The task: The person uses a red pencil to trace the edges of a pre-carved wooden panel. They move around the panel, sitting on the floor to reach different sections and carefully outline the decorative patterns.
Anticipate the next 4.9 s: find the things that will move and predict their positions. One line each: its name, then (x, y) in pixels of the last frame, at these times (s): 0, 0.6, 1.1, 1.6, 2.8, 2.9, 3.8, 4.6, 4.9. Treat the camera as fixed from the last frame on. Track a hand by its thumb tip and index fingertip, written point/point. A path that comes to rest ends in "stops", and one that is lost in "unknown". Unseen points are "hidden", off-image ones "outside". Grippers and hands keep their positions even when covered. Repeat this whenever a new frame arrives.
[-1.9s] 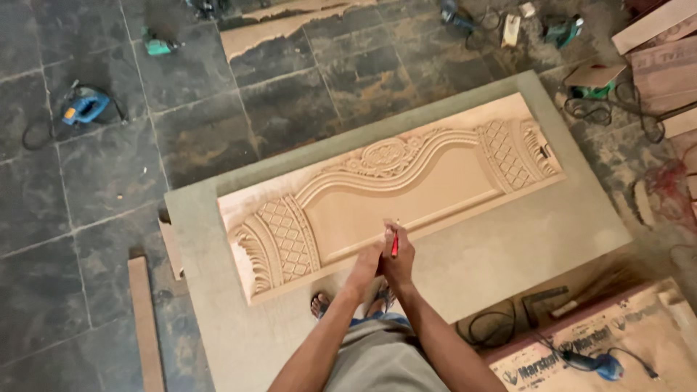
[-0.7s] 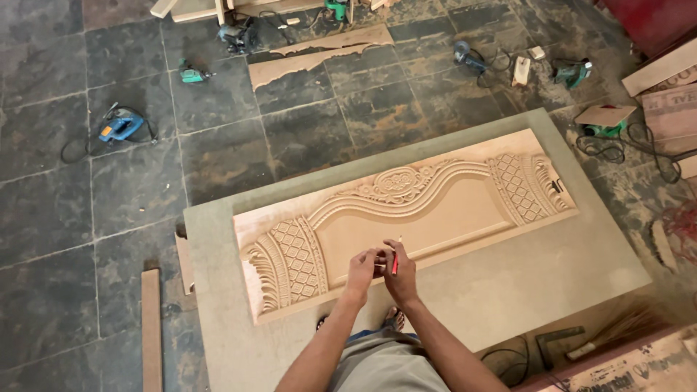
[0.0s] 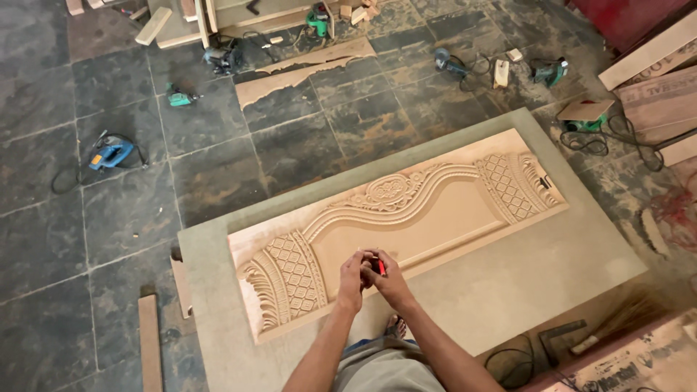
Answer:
red pencil: (381, 267) (382, 279) (382, 307) (368, 317) (346, 297) (342, 299) (381, 300) (344, 294) (346, 296)
left hand: (358, 251)/(370, 257) (352, 265)/(362, 269) (337, 291)/(344, 294) (333, 293)/(341, 300) (311, 302)/(319, 302) (310, 301)/(319, 302) (346, 291)/(353, 297) (305, 304)/(314, 304) (311, 300)/(320, 301)
right hand: (361, 267)/(362, 252) (367, 271)/(365, 267) (370, 300)/(369, 295) (355, 308)/(354, 304) (338, 301)/(334, 294) (331, 303)/(328, 298) (369, 298)/(367, 297) (330, 284)/(323, 290) (333, 287)/(327, 289)

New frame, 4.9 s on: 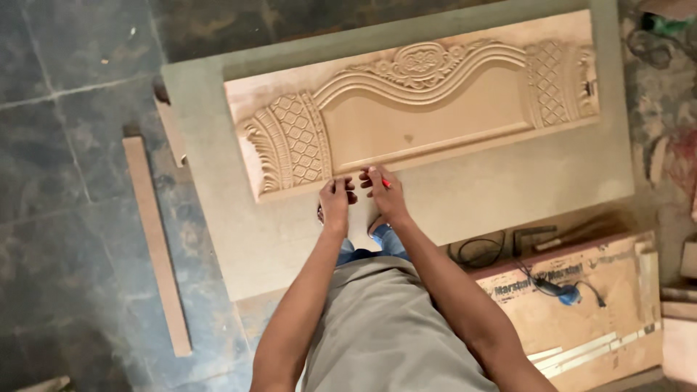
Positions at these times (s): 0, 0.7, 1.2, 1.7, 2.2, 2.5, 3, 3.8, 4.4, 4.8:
red pencil: (386, 182) (385, 188) (386, 191) (396, 185) (455, 159) (487, 155) (496, 143) (482, 159) (445, 158) (445, 153)
left hand: (342, 178)/(351, 180) (343, 180)/(352, 182) (342, 178)/(351, 180) (349, 170)/(358, 174) (405, 151)/(413, 153) (439, 164)/(447, 164) (426, 172)/(433, 168) (433, 162)/(429, 159) (417, 168)/(412, 155) (411, 163)/(410, 153)
right hand: (373, 170)/(364, 170) (374, 176)/(365, 175) (373, 181)/(366, 179) (387, 178)/(382, 174) (446, 157)/(439, 154) (471, 151)/(462, 151) (483, 145)/(475, 145) (473, 158)/(473, 148) (438, 163)/(440, 149) (441, 159)/(440, 147)

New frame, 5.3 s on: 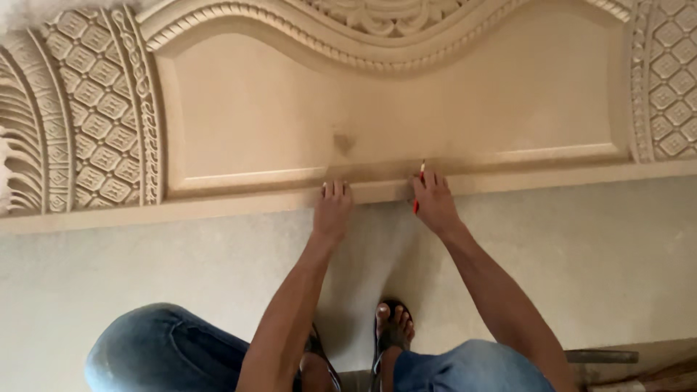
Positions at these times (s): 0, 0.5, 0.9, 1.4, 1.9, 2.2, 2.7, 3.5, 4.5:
red pencil: (420, 185) (419, 192) (420, 201) (444, 118) (460, 56) (461, 56) (462, 57) outside (425, 2)
left hand: (341, 210)/(343, 184) (344, 209)/(344, 191) (347, 202)/(344, 195) (361, 121)/(349, 95) (361, 48)/(343, 20) (359, 47)/(341, 20) (364, 53)/(346, 23) (362, 51)/(344, 22) (361, 47)/(344, 17)
right hand: (412, 199)/(412, 179) (412, 203)/(411, 181) (416, 210)/(412, 186) (431, 118)/(446, 90) (442, 58)/(467, 34) (446, 54)/(465, 29) (446, 55)/(467, 31) outside outside

